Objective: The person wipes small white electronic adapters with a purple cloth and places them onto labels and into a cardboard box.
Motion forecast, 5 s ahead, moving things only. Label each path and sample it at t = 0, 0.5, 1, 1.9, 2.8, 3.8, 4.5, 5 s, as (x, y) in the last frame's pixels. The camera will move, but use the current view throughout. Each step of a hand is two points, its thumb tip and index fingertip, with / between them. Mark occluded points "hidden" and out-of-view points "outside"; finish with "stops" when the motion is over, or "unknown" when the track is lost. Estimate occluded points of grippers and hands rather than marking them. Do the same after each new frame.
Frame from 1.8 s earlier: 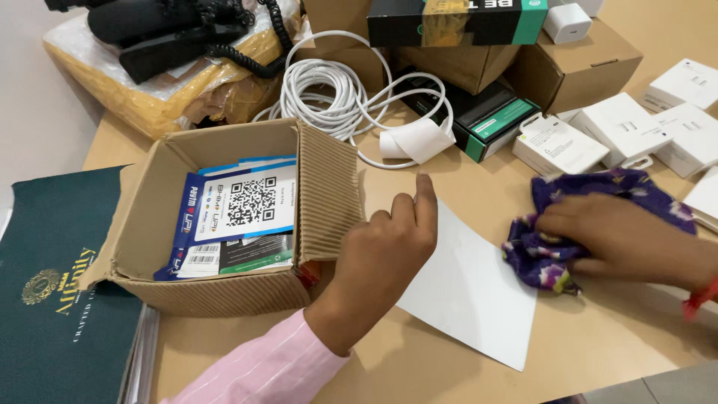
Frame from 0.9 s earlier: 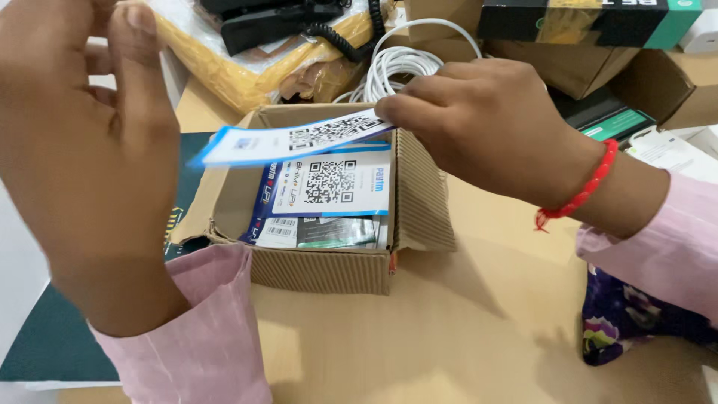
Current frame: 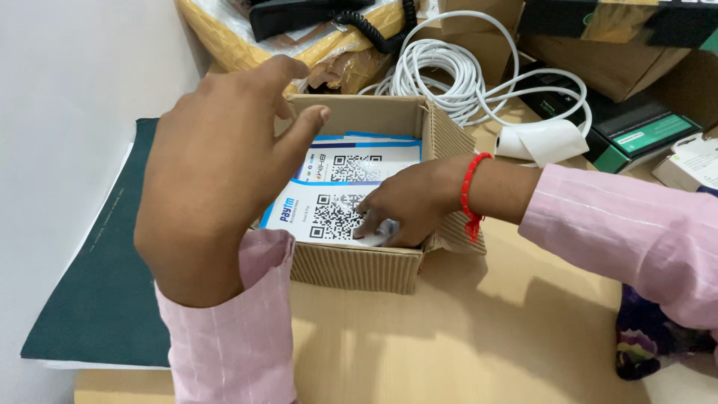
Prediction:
Paytm QR code card: (331, 215) (346, 226) (352, 211) (378, 197) stops
purple floral cloth: (656, 331) (656, 331) (656, 331) outside outside (669, 198) (678, 226) (680, 193)
small white adapter box: (693, 165) (693, 165) (693, 165) outside (622, 229) (598, 236) (608, 234) (614, 233)
left hand: (315, 112)/(296, 76) (328, 126)/(302, 88) (383, 141)/(358, 112) outside (632, 278)/(640, 215) (626, 275)/(575, 180) (608, 278)/(568, 166) (634, 259)/(598, 188)
right hand: (385, 244)/(360, 237) (333, 240)/(277, 229) (399, 247)/(377, 240) (713, 338)/(684, 309) (717, 306)/(704, 275) (603, 188)/(578, 154) (621, 295)/(596, 254) (641, 191)/(622, 176)

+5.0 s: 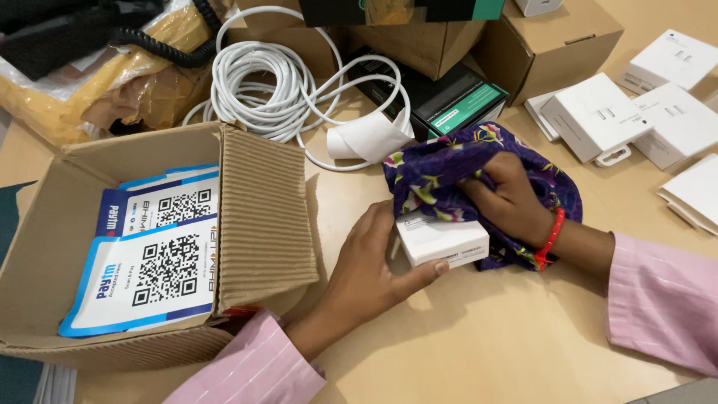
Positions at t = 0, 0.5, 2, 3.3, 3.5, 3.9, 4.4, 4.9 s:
purple floral cloth: (482, 185) (460, 207) (445, 208) (478, 243) (478, 222) (443, 224) (408, 227) (420, 225)
small white adapter box: (440, 236) (401, 249) hidden (431, 264) (430, 251) (388, 247) hidden hidden
left hand: (440, 270)/(407, 198) (397, 249)/(430, 233) (351, 232)/(375, 201) (438, 287)/(435, 225) (452, 293)/(432, 212) (419, 247)/(415, 225) (363, 222)/(374, 198) (371, 232)/(391, 217)
right hand: (452, 189)/(433, 178) (454, 246)/(425, 178) (381, 298)/(354, 216) (457, 199)/(435, 198) (448, 175)/(435, 170) (441, 197)/(428, 150) (412, 244)/(392, 167) (403, 243)/(371, 232)

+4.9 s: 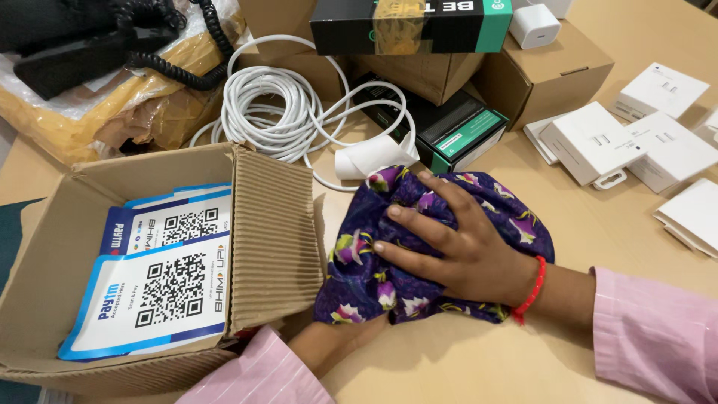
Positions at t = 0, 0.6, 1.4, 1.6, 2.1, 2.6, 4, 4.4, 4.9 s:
purple floral cloth: (426, 241) (456, 247) (462, 225) (462, 225) (462, 225) (462, 225) (462, 225) (462, 225) (553, 232)
small white adapter box: hidden (394, 206) (363, 186) (348, 180) (187, 178) (233, 266) (208, 223) (183, 219) (183, 219)
open corrugated cardboard box: (151, 267) (151, 267) (151, 267) (151, 267) (151, 267) (176, 295) (235, 280) (182, 269) (182, 269)
left hand: (375, 247)/(394, 232) (412, 241)/(433, 236) (353, 240)/(280, 141) (327, 243)/(258, 145) (22, 313)/outside (51, 235)/(51, 223) (124, 209)/(116, 194) (87, 210)/(80, 181) (435, 317)/(438, 294)
right hand: (409, 259)/(379, 248) (461, 215)/(460, 189) (455, 237)/(444, 153) (381, 262)/(361, 157) (161, 280)/(115, 123) (212, 327)/(171, 221) (178, 260)/(181, 219) (373, 279)/(354, 233) (458, 268)/(448, 251)

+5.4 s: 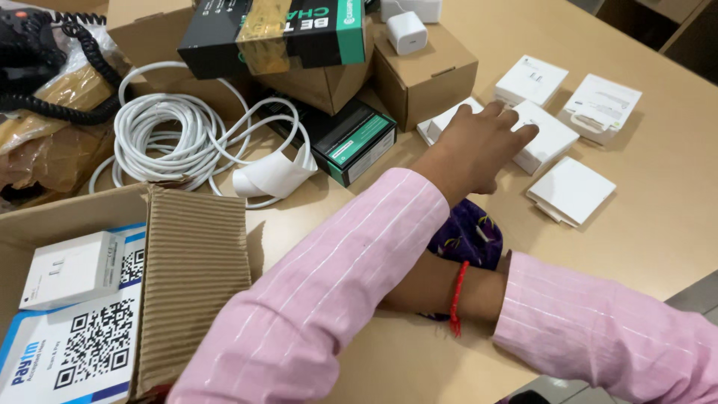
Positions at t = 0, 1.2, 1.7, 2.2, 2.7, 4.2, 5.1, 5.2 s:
purple floral cloth: (466, 241) (367, 276) (395, 242) (377, 297) (372, 255) (351, 240) (317, 225) (327, 212)
small white adapter box: (466, 121) (384, 210) (365, 244) (352, 248) (360, 240) (354, 244) (372, 259) (373, 247)
left hand: (482, 175)/(516, 132) (376, 244)/(375, 186) (360, 293)/(323, 208) (349, 281)/(298, 224) (348, 285)/(298, 213) (342, 277)/(316, 220) (335, 259)/(320, 244) (334, 249)/(320, 241)
right hand: (362, 295)/(349, 278) (389, 291)/(374, 282) (387, 184)/(388, 167) (355, 283)/(357, 243) (365, 213)/(380, 205) (352, 265)/(342, 212) (333, 244)/(316, 215) (335, 220)/(330, 199)

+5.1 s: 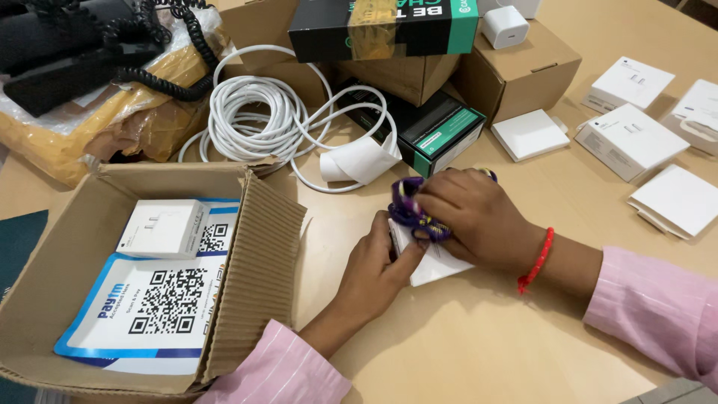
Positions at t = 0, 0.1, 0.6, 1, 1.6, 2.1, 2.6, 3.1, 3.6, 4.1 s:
purple floral cloth: (426, 208) (431, 197) (491, 158) (440, 211) (424, 226) (421, 197) (428, 226) (421, 207) (446, 197) (479, 210)
small white adapter box: (432, 256) (435, 244) (411, 204) (428, 260) (379, 227) (399, 230) (375, 216) (401, 233) (410, 223) (391, 205)
left hand: (420, 247)/(401, 231) (423, 237)/(405, 227) (400, 218)/(388, 211) (422, 246)/(420, 229) (372, 218)/(390, 208) (394, 225)/(389, 208) (385, 222)/(371, 193) (390, 221)/(385, 210) (412, 230)/(381, 194) (388, 220)/(353, 189)
right hand: (426, 231)/(414, 200) (428, 208)/(424, 187) (484, 138)/(487, 134) (434, 231)/(424, 204) (414, 284)/(407, 278) (436, 231)/(433, 209) (403, 306)/(382, 295) (447, 219)/(438, 197) (435, 221)/(426, 194) (468, 196)/(486, 172)

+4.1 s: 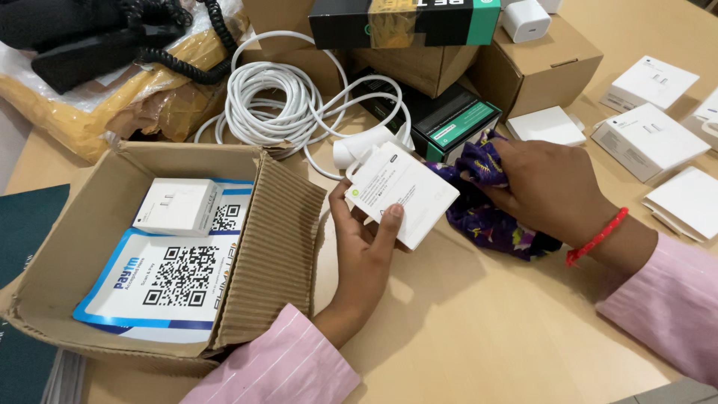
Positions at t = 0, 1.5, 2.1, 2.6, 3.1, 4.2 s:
purple floral cloth: (488, 202) (460, 173) (460, 173) (460, 173) (557, 200) (580, 182)
small white adapter box: (401, 193) (218, 228) (203, 226) (225, 200) stops
small white adapter box: (648, 141) (648, 141) (648, 141) (648, 141) (648, 141) (519, 215)
left hand: (397, 207)/(362, 176) (186, 236)/(195, 219) (191, 239)/(187, 215) (258, 240)/(235, 212) (524, 266)/(525, 236) (501, 268)/(531, 166)
right hand: (477, 188)/(497, 165) (236, 259)/(221, 217) (221, 237)/(204, 212) (443, 220)/(437, 164) (483, 247)/(476, 206) (487, 239)/(486, 185)

